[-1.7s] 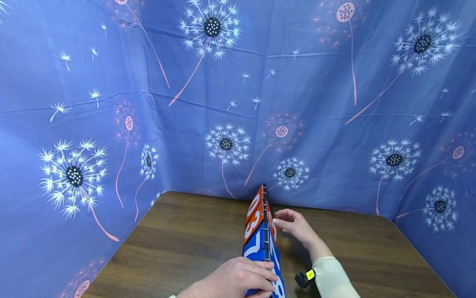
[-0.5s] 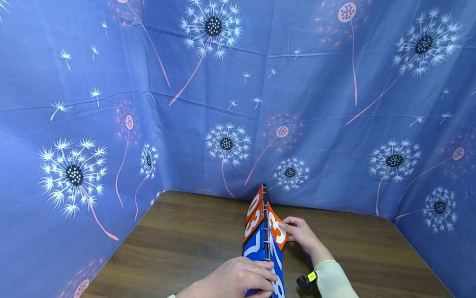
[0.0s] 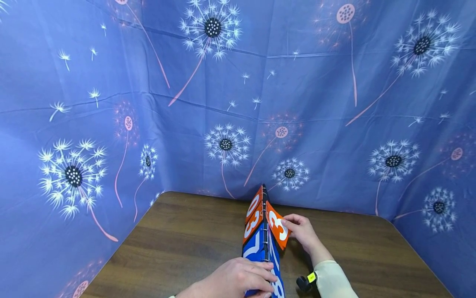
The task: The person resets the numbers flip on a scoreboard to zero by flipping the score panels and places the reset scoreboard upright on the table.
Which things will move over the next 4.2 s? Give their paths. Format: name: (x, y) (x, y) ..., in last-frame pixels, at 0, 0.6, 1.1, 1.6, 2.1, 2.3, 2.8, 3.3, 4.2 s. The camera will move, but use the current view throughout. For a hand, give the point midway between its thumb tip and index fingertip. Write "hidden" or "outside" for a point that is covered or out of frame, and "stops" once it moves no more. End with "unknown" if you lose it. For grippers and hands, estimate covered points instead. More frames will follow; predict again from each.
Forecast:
orange number card 3/2: (277, 226) (286, 221) (288, 203) (268, 184) (236, 192) (235, 204) (239, 219) (253, 224) (253, 223)
right hand: (287, 221) (301, 219) (305, 196) (271, 176) (237, 194) (239, 208) (247, 220) (247, 216) (280, 223)

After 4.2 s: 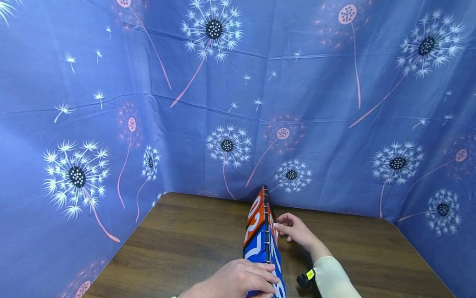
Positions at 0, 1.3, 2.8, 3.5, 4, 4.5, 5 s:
orange number card 2/1: (273, 228) (281, 226) (245, 195) (250, 227) (254, 226) stops
right hand: (281, 224) (289, 224) (247, 198) (255, 225) (258, 202) (284, 217) (280, 227)

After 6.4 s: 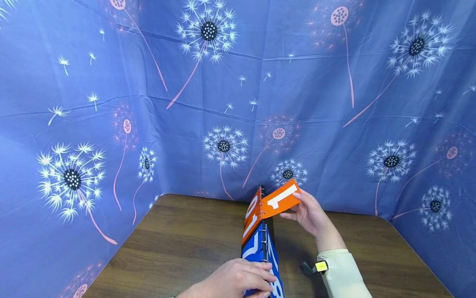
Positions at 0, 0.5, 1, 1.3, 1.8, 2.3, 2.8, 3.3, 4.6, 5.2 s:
orange number card 1/0: (281, 199) (254, 195) (237, 216) (244, 226) (247, 230) (250, 221) stops
blue number card 7/6: (271, 253) (271, 253) (271, 253) (271, 253) (271, 253) (271, 253) (271, 253) (271, 253) (277, 252) (283, 251)
left hand: (276, 296) (276, 296) (275, 296) (275, 296) (275, 295) (275, 294) (258, 212) (269, 193) unknown
right hand: (294, 192) (253, 189) (249, 221) (254, 227) (255, 228) (258, 218) (293, 234) (286, 250) (286, 255) (292, 246)

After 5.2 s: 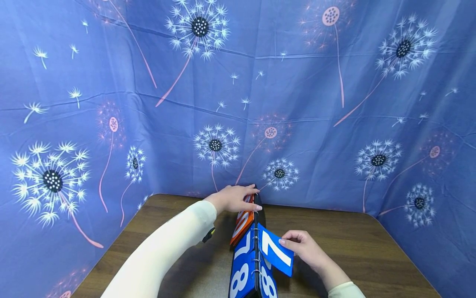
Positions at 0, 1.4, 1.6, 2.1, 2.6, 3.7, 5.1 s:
blue number card 7/6: (276, 251) (229, 227) (229, 231) (230, 249) (240, 252) (245, 249) (245, 249)
blue number card 6/5: hidden (266, 255) (266, 255) (266, 255) (266, 255) (266, 250) (286, 232)
right hand: (284, 245) (237, 237) (239, 237) (238, 254) (236, 252) (272, 250) (299, 226)

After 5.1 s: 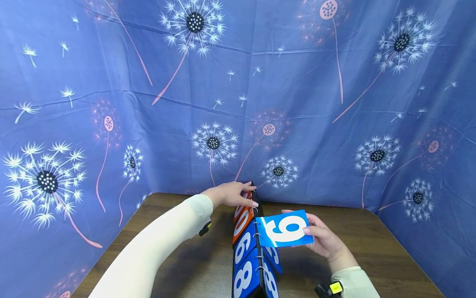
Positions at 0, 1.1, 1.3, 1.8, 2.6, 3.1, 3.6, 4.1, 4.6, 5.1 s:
blue number card 6/5: (285, 229) (231, 223) (226, 231) (232, 251) (243, 247) stops
blue number card 5/4: (273, 257) (273, 257) (273, 257) (273, 257) (273, 257) (273, 257) (265, 249) (271, 248) (272, 249) (287, 232)
right hand: (298, 224) (239, 228) (237, 238) (241, 257) (236, 239) (272, 236) (271, 248) (276, 248) (277, 245) (300, 226)

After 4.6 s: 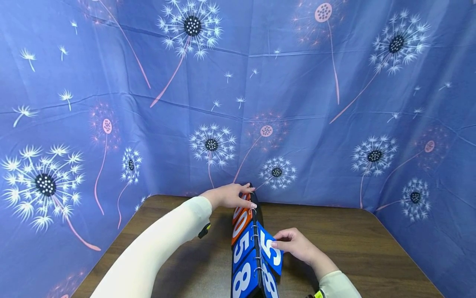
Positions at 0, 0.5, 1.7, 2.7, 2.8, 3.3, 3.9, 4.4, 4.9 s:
blue number card 5/4: (270, 249) (284, 232) (227, 230) (237, 252) (238, 251) (243, 247) stops
right hand: (276, 246) (298, 226) (236, 234) (242, 261) (237, 257) (270, 224) (268, 246) (274, 249) (275, 241)

